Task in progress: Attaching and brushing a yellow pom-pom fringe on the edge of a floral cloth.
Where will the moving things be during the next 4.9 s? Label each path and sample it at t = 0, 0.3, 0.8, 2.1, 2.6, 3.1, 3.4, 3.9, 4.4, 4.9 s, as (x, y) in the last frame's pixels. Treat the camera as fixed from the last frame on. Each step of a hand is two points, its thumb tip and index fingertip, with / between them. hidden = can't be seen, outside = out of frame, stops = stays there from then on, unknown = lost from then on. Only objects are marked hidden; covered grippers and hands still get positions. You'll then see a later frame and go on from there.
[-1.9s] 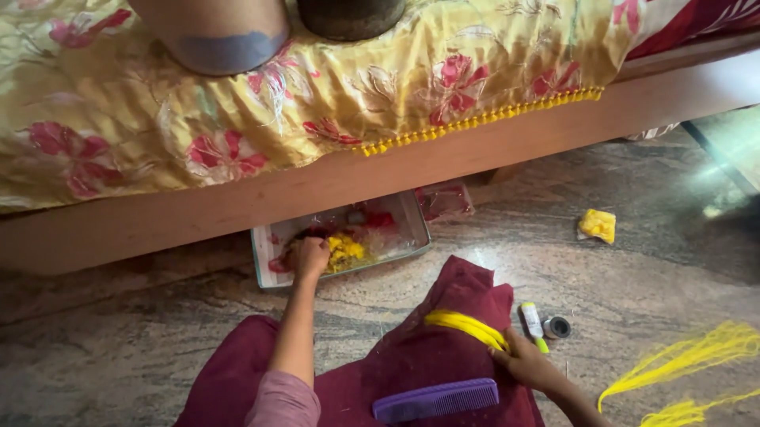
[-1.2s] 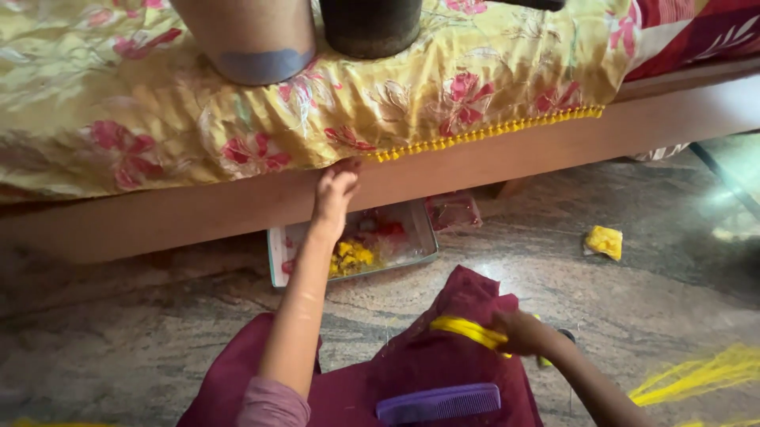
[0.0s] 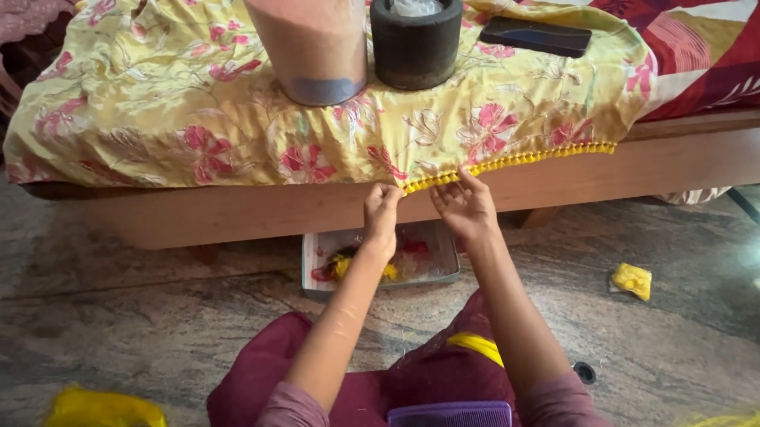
yellow thread bundle: (477, 345) (477, 345) (477, 345) (477, 345) (477, 345) (477, 345) (477, 345) (477, 345) (459, 320) (389, 262)
left hand: (401, 189)/(399, 191) (399, 180)/(406, 178) (412, 184)/(413, 188) (430, 188)/(431, 183) (371, 193)/(411, 178) (425, 184)/(432, 180) (437, 193)/(436, 199) (401, 186)/(428, 175) (381, 184)/(383, 181) (382, 185)/(382, 181)
right hand: (462, 167)/(454, 171) (470, 167)/(462, 165) (471, 169)/(464, 167) (474, 178)/(466, 176) (531, 349)/(529, 342) (547, 421)/(545, 413) (550, 424)/(551, 420) (549, 425)/(553, 420) (489, 284)/(485, 280) (399, 216)/(397, 214)

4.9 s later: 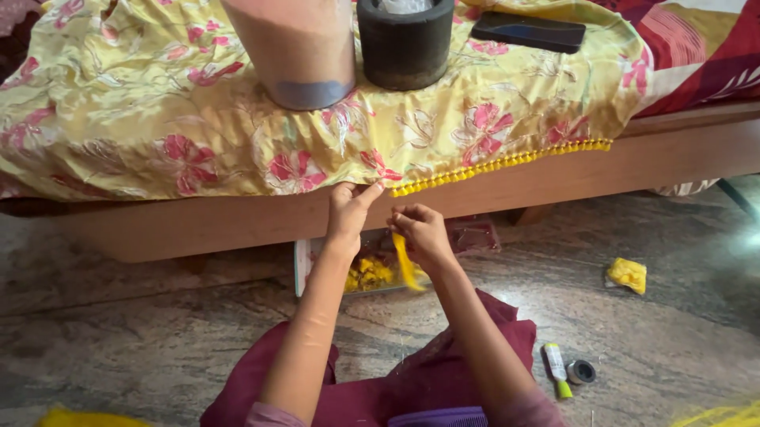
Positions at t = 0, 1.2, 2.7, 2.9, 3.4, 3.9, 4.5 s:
yellow thread bundle: (405, 261) (389, 245) (393, 248) (387, 238) (403, 223) (411, 223) (408, 217)
left hand: (380, 183)/(380, 179) (378, 182)/(377, 176) (385, 184)/(378, 176) (384, 183)/(377, 175) (394, 184)/(386, 167) (400, 185)/(413, 170) (399, 184)/(407, 180)
right hand: (397, 213)/(395, 211) (389, 202)/(387, 201) (399, 201)/(403, 196) (408, 209)/(416, 199) (413, 174)/(414, 171) (415, 166)/(416, 160) (411, 150)/(410, 149)

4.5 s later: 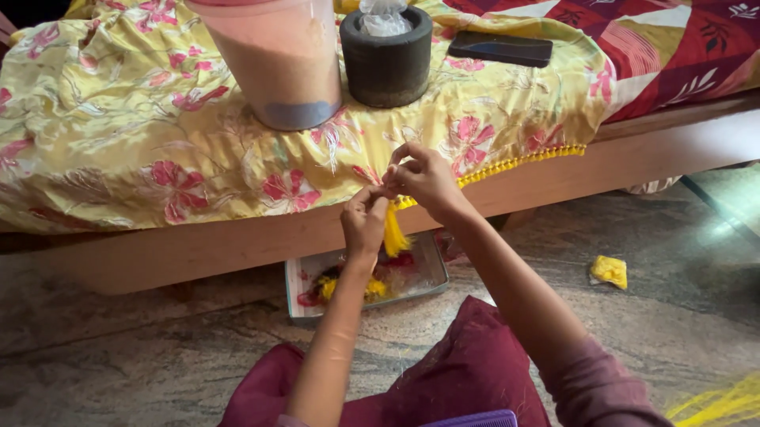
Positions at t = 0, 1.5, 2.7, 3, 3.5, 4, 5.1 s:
yellow thread bundle: (393, 231) (399, 233) (407, 147) (410, 139) (429, 167) (386, 268) (392, 258)
left hand: (383, 199)/(391, 195) (373, 200)/(386, 196) (380, 201)/(396, 198) (390, 204)/(394, 197) (386, 205)/(371, 196) (378, 205)/(362, 203) (365, 204)/(378, 207)
right hand: (392, 166)/(391, 165) (401, 171)/(402, 168) (448, 49)/(454, 48) (453, 44)/(457, 47) (496, 104)/(496, 91) (402, 369)/(398, 362) (390, 220)/(379, 223)

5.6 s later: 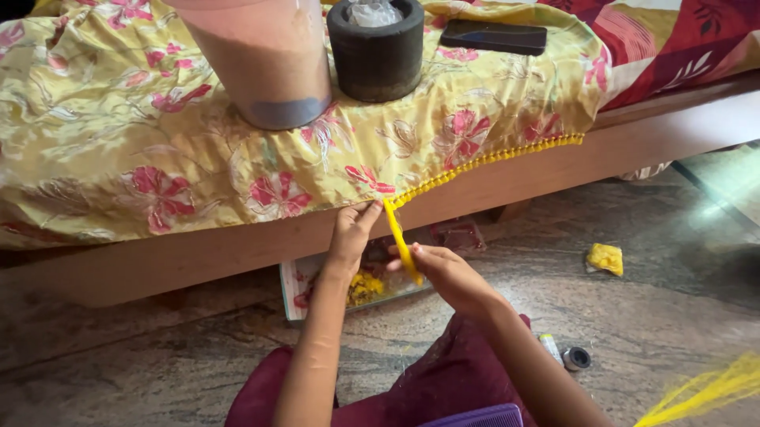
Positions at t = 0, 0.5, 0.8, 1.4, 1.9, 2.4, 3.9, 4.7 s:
yellow thread bundle: (400, 241) (401, 227) (389, 235) (373, 219) (372, 228) stops
purple comb: (473, 416) (473, 416) (473, 416) (473, 416) (473, 416) (473, 416) (432, 215) (445, 242)
left hand: (378, 202)/(388, 201) (374, 205)/(369, 203) (375, 202)/(375, 198) (371, 207)/(376, 210) (361, 204)/(366, 200) (367, 197)/(372, 201) (367, 192)/(376, 195) (372, 199)/(375, 208)
right hand: (415, 246)/(393, 251) (427, 253)/(411, 260) (397, 275)/(390, 271) (380, 230)/(371, 219) (371, 204)/(365, 209) (380, 234)/(378, 225) (439, 209)/(427, 202) (444, 225)/(429, 228)

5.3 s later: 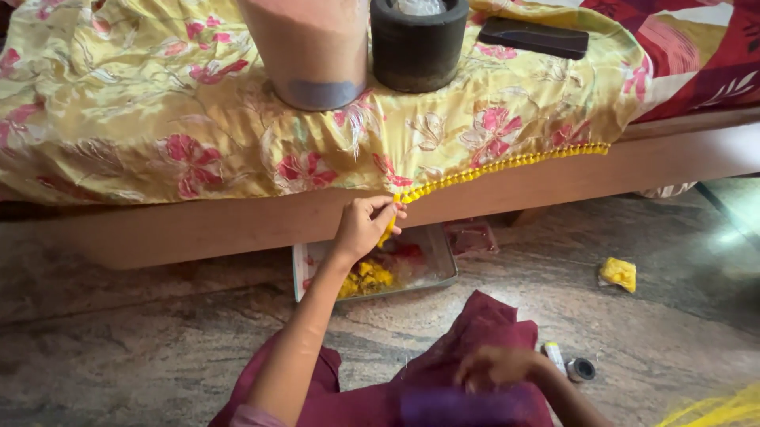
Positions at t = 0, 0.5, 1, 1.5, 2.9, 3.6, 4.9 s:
yellow thread bundle: (388, 227) (392, 260) (396, 246) hidden (392, 239) (392, 244) (393, 225)
purple comb: (457, 406) (474, 407) stops
right hand: (473, 368)/(458, 364) (399, 201)/(392, 207) (399, 212)/(390, 216) (400, 194)/(394, 202) (423, 219)/(422, 206) (375, 121)/(376, 113) (428, 248)/(421, 242)

